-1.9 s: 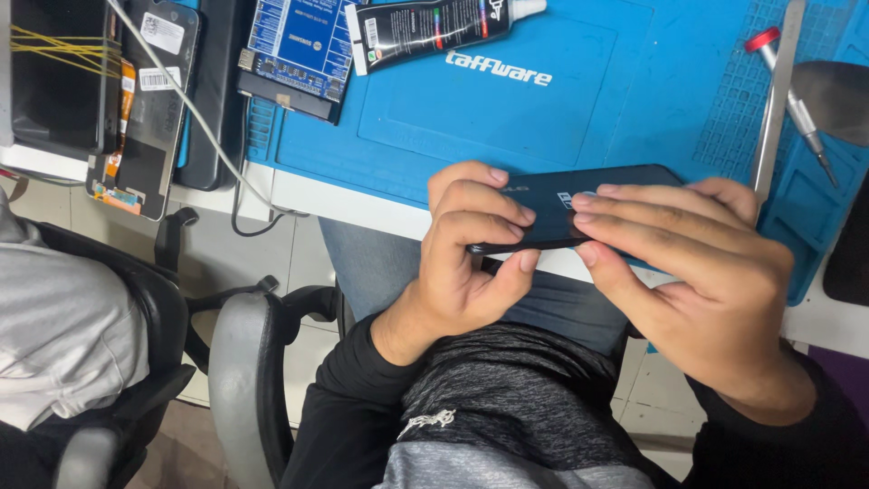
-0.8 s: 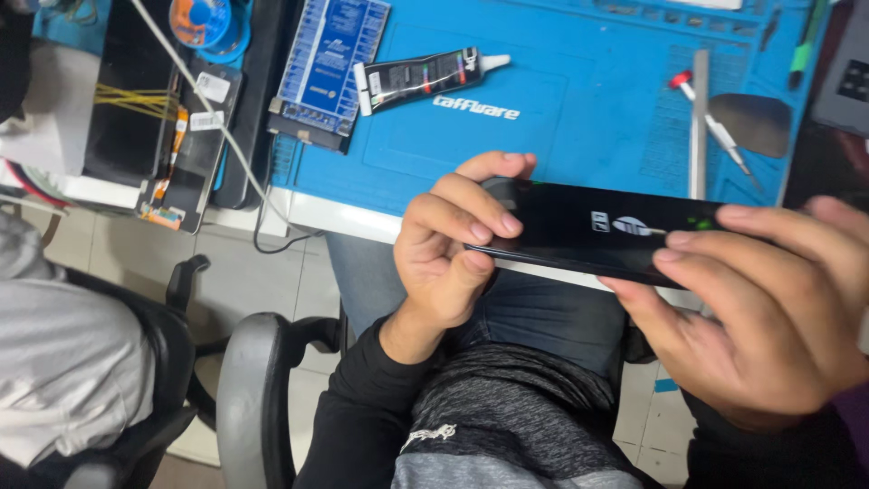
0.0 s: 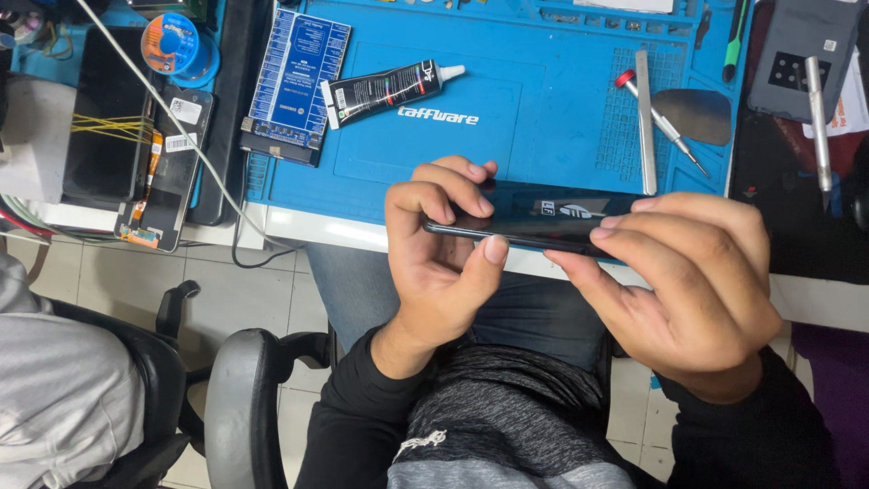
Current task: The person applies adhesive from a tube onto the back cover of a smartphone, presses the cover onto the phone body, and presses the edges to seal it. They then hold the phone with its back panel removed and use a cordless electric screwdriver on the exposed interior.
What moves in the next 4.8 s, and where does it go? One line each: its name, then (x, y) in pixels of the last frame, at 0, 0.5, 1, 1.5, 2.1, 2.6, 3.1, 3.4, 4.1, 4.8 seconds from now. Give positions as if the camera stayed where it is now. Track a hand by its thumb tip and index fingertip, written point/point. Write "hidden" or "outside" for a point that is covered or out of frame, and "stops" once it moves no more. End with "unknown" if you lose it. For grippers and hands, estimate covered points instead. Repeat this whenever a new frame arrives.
black smartphone with back cover removed: (550, 217) (536, 203) (545, 191) (566, 151) (594, 152) (557, 130) (519, 143) (509, 133) (488, 154) (495, 175)
left hand: (505, 238)/(452, 219) (489, 227)/(435, 210) (494, 228)/(433, 211) (472, 156)/(440, 146) (480, 155)/(493, 142) (505, 128)/(513, 101) (491, 94)/(498, 102) (431, 74)/(453, 73) (446, 111)/(441, 103) (475, 152)/(460, 140)
right hand: (558, 252)/(601, 232) (587, 240)/(602, 219) (591, 232)/(624, 216) (688, 159)/(668, 127) (715, 125)/(688, 97) (651, 132)/(633, 93) (582, 135)/(571, 107) (549, 139)/(536, 101) (531, 160)/(522, 125) (521, 157)/(509, 136)

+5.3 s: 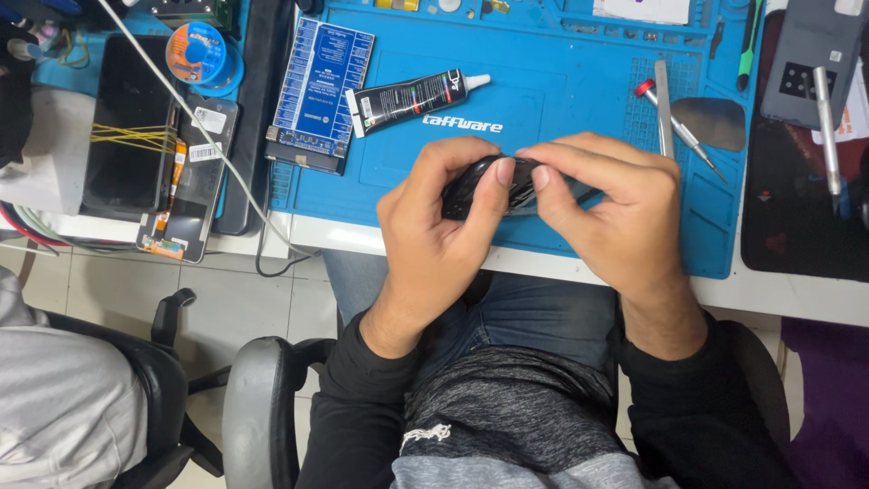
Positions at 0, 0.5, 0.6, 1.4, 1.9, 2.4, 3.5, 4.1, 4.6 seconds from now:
black smartphone with back cover removed: (523, 185) (524, 184) (525, 185) (530, 201) (545, 223) (536, 220) (529, 177) stops
left hand: (505, 167)/(491, 157) (507, 162)/(492, 154) (509, 166)/(495, 155) (520, 196)/(505, 181) (534, 228)/(522, 213) (522, 222)/(509, 207) (467, 146)/(459, 140) (479, 156)/(477, 127) (484, 154)/(499, 132)
right hand: (539, 171)/(531, 147) (544, 162)/(532, 146) (547, 163)/(532, 148) (552, 193)/(562, 180) (569, 217)/(583, 205) (547, 223)/(569, 198) (679, 153)/(704, 153) (672, 131)/(665, 156) (614, 152)/(623, 125)

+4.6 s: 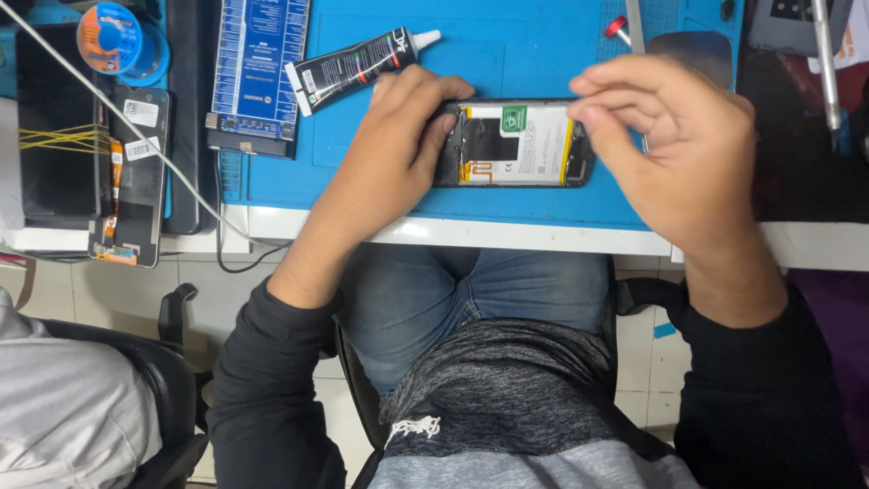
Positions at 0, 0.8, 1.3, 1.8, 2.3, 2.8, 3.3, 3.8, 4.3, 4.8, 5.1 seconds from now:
black smartphone with back cover removed: (496, 144) (498, 155) (495, 152) (502, 145) (507, 97) (538, 71) (549, 90) (534, 72) (495, 117) (494, 20) (494, 80)
left hand: (452, 121)/(465, 95) (460, 129)/(458, 107) (461, 101)/(457, 109) (441, 85)/(437, 98) (258, 78)/(313, 105) (294, 190)/(308, 206) (228, 173)/(230, 191) (230, 150)/(223, 166) (348, 337)/(338, 262) (475, 33)/outside (485, 91)/(470, 14)
right hand: (589, 105)/(596, 74) (554, 60)/(557, 32) (482, 76)/(478, 51) (566, 163)/(560, 101) (559, 137)/(536, 98) (580, 144)/(561, 83) (580, 153)/(567, 102) (561, 137)/(555, 90) (530, 184)/(518, 138) (784, 105)/(831, 52) (828, 113)/(864, 79)

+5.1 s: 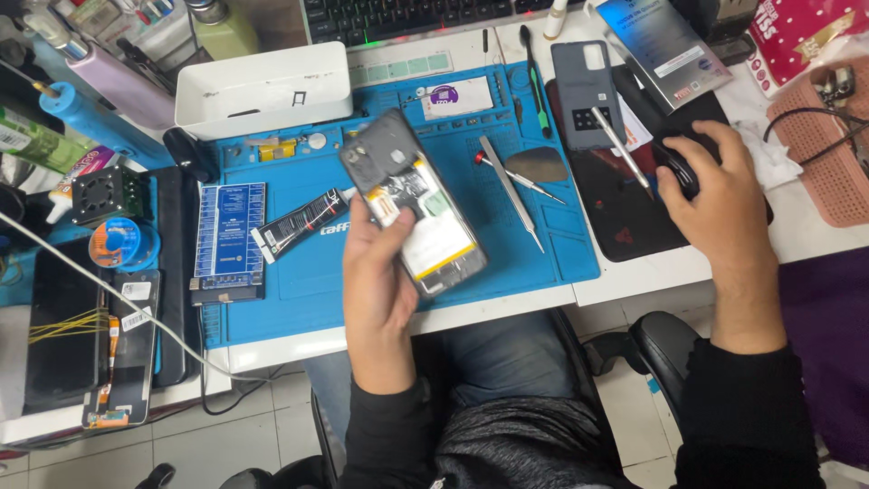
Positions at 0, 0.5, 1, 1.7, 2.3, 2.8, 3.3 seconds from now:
black smartphone with back cover removed: (413, 204) (412, 213) (416, 217) (418, 207) (424, 205) (445, 219) (427, 240)
left hand: (407, 213)/(385, 165) (420, 248)/(388, 170) (426, 255)/(394, 173) (442, 242)/(397, 171) (449, 245)/(398, 176) (453, 259)/(409, 185) (418, 256)/(400, 195)
right hand: (662, 173)/(671, 148) (666, 177)/(677, 145) (665, 178)/(678, 150) (559, 279)/(532, 237) (519, 266)/(499, 234) (511, 247)/(511, 238) (467, 225)/(423, 129)

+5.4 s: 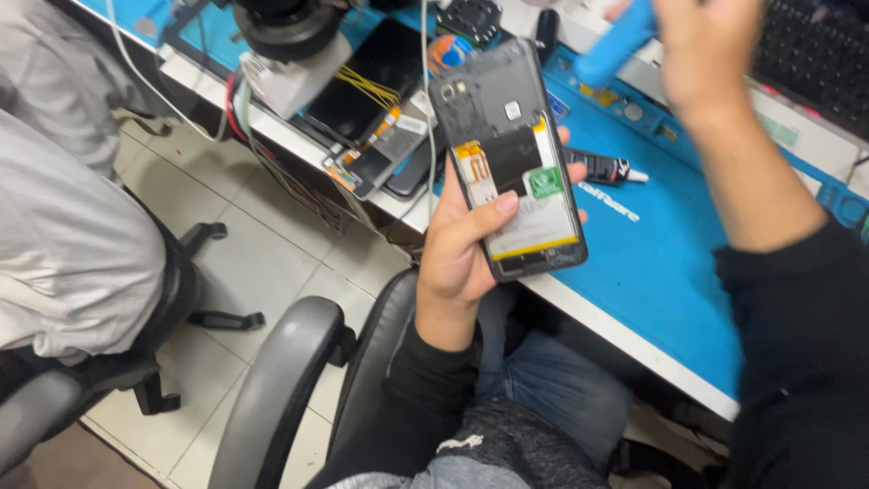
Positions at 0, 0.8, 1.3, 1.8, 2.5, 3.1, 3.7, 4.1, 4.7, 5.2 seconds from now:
black smartphone with back cover removed: (508, 160) (557, 179) (540, 175) (537, 178) (539, 183) (574, 204) (593, 216) (602, 229) (609, 249) (599, 240)
blue cordless electric screwdriver: (618, 43) (644, 437) (618, 421) (632, 414) (644, 419) (683, 450) (680, 441) (685, 431) (693, 420) (682, 427)
left hand: (513, 198)/(512, 119) (546, 225)/(595, 158) (564, 220)/(579, 139) (568, 234)/(585, 165) (566, 244)/(587, 182) (587, 257)/(619, 230) (600, 270)/(634, 252) (606, 285)/(641, 263) (606, 303)/(642, 274) (601, 295)/(635, 263)
right hand: outside (678, 418)/(597, 375) (636, 402)/(575, 367) (651, 398)/(591, 357) (666, 413)/(605, 362) (695, 446)/(636, 401) (691, 437)/(631, 393) (696, 422)/(636, 378) (707, 411)/(643, 365) (696, 419)/(632, 371)

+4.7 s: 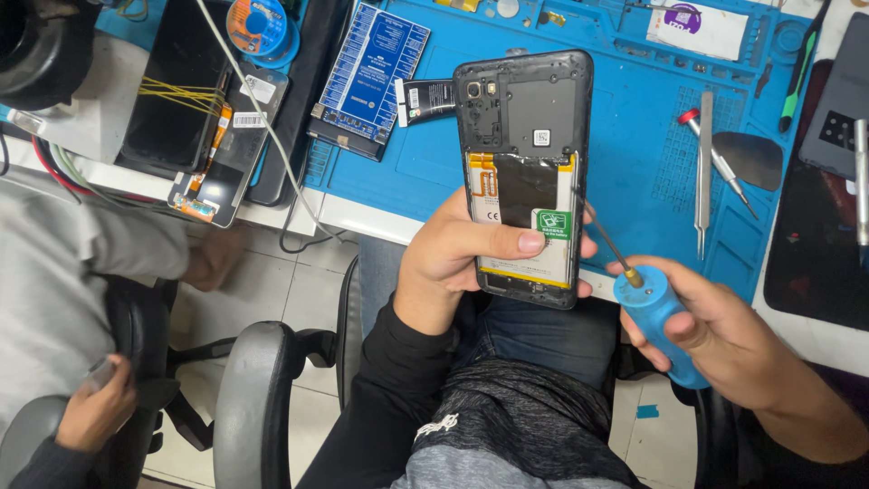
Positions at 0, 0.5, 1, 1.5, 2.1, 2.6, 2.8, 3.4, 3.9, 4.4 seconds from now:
black smartphone with back cover removed: (524, 179) (511, 173) (518, 180) (546, 201) (556, 203) (552, 206) (555, 208) (550, 211) stops
blue cordless electric screwdriver: (660, 326) (652, 335) (656, 324) (681, 294) (699, 266) (695, 291) (700, 285) (716, 282) stops
left hand: (534, 241)/(568, 193) (527, 234)/(559, 183) (531, 242)/(565, 187) (545, 261)/(582, 209) (554, 270)/(592, 207) (553, 270)/(582, 209) stops
right hand: (676, 309)/(613, 274) (667, 320)/(603, 284) (674, 310)/(610, 272) (701, 288)/(636, 238) (721, 249)/(658, 204) (709, 292)/(656, 234) (716, 280)/(658, 226) (726, 280)/(670, 224) stops

